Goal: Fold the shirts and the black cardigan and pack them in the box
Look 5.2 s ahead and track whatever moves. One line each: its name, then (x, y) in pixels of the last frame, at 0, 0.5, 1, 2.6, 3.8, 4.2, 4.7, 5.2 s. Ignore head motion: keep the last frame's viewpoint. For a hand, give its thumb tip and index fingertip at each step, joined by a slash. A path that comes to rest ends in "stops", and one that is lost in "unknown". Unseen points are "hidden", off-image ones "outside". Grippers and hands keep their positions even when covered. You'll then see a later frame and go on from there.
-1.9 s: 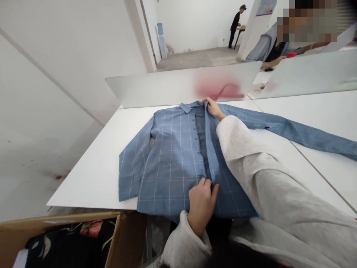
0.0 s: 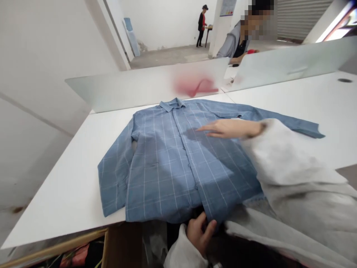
left hand: (215, 221)/(215, 224) (209, 211)/(208, 217) (197, 211)/(190, 224) (190, 152)/(182, 156) (187, 136)/(185, 129) (165, 127)/(159, 122) (168, 122)/(163, 118) (186, 143)/(182, 132)
right hand: (207, 135)/(195, 132) (276, 197)/(277, 177) (273, 195)/(270, 182) unknown

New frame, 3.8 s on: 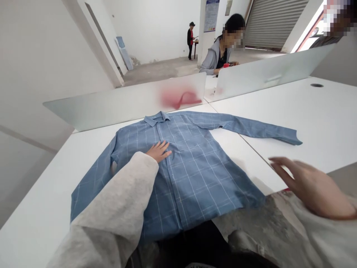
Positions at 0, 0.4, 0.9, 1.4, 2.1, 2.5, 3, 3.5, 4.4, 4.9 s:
blue checked shirt: (168, 165) (168, 165) (168, 163) (166, 165) (166, 163) (165, 160) (169, 160) (166, 159) (165, 155) (166, 159)
left hand: (171, 151)/(169, 143) (149, 142)/(144, 138) (153, 137)/(148, 133) (171, 158)/(167, 147) (155, 155)/(155, 147) (148, 127)/(149, 125) (150, 130)/(149, 126) (155, 126)/(155, 127) (153, 120)/(154, 118) (159, 138)/(159, 137)
right hand: (270, 168)/(268, 162) (161, 141)/(158, 135) (158, 132)/(159, 128) (167, 128)/(167, 121) (167, 118)/(164, 116) (166, 119)/(160, 119) (168, 116)/(165, 115) (164, 113)/(163, 113) (159, 116)/(156, 119) (157, 120)/(155, 119)

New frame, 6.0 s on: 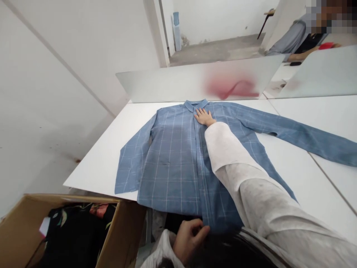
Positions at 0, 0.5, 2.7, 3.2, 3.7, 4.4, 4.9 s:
blue checked shirt: (200, 156) (198, 155) hidden (194, 155) (194, 153) stops
left hand: (210, 226)/(206, 240) (192, 220)/(195, 220) unknown

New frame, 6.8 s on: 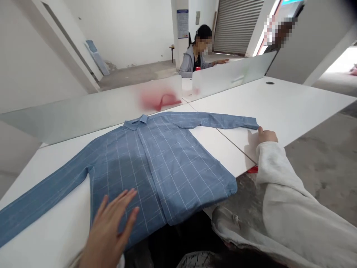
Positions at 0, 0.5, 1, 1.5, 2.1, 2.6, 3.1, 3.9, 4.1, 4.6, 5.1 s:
left hand: (131, 214)/(136, 191) (171, 196)/(170, 181) (175, 197)/(171, 181) (132, 187)/(138, 179) (138, 179)/(143, 175) (121, 173)/(121, 167) (116, 182)/(113, 175) (120, 192)/(110, 187) (123, 192)/(107, 188) (122, 192)/(108, 188) (124, 193)/(123, 186)

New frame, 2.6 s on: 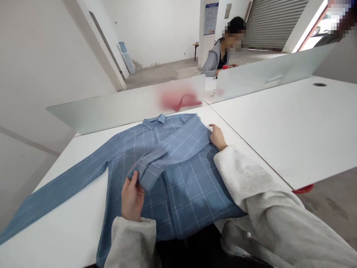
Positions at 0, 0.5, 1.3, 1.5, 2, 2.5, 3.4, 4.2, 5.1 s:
left hand: (136, 173)/(136, 166) (131, 180)/(129, 173) (134, 190)/(126, 183) (136, 190)/(123, 183) (136, 191)/(124, 183) (137, 192)/(137, 184) (138, 192)/(138, 184) (140, 191)/(138, 181) (82, 211)/(79, 203)
right hand: (213, 133)/(209, 125) (207, 135)/(202, 129) (208, 131)/(207, 131) (206, 130)/(205, 126) (207, 128)/(200, 122) (191, 121)/(196, 118) (196, 125)/(199, 120) (183, 135)/(183, 127) (194, 135)/(193, 128)

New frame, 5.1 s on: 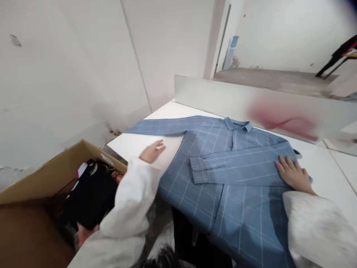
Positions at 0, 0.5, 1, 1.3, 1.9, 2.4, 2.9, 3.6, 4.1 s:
blue checked shirt: (230, 173) (228, 172) (228, 169) (228, 167) (223, 170) (220, 169) stops
left hand: (163, 147)/(162, 141) (131, 131)/(129, 130) unknown
right hand: (277, 165)/(277, 157) (277, 165)/(279, 156) (277, 163)/(281, 157) (276, 163)/(280, 157) (282, 161)/(278, 162) (261, 170)/(268, 177) (264, 162)/(266, 164) (305, 172)/(296, 158) (280, 198)/(276, 186)

